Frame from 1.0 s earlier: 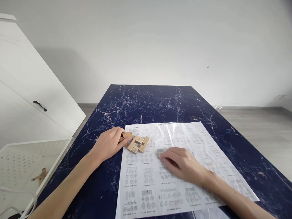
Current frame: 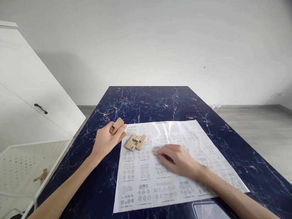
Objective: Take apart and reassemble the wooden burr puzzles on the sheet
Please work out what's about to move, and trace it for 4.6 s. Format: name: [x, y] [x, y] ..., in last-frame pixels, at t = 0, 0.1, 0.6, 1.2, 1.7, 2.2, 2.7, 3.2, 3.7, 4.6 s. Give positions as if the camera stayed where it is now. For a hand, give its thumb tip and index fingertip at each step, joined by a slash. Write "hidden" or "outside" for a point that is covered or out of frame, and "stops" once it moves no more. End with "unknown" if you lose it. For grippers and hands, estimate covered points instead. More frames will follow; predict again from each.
wooden plate with closed oblong slot: [120, 134] [138, 141] [160, 158] [167, 146] [172, 140] [172, 129] [170, 130] [166, 133] stops
wooden plate with side notch: [116, 126] [133, 130] [158, 136] [150, 139] [159, 151] [150, 141] [157, 140] [158, 142] [159, 143] [161, 141]
wooden plate with T-shaped cutout and dark mark: [118, 130] [135, 134] hidden hidden hidden [151, 184] stops
left hand: [126, 126]/[118, 135] [145, 131]/[136, 141] [167, 136]/[161, 148] [157, 140]/[156, 142] [162, 145]/[163, 149] [150, 135]/[155, 143] [161, 145]/[165, 141] [161, 146]/[162, 150] [162, 149]/[162, 154] [161, 143]/[162, 151]
right hand: [160, 155]/[156, 158] [160, 154]/[158, 156] [164, 148]/[165, 151] [171, 136]/[172, 142] [175, 131]/[176, 138] [175, 131]/[170, 132] [171, 134]/[165, 133] [170, 140]/[162, 129] [170, 145]/[163, 130] [173, 143]/[166, 128]

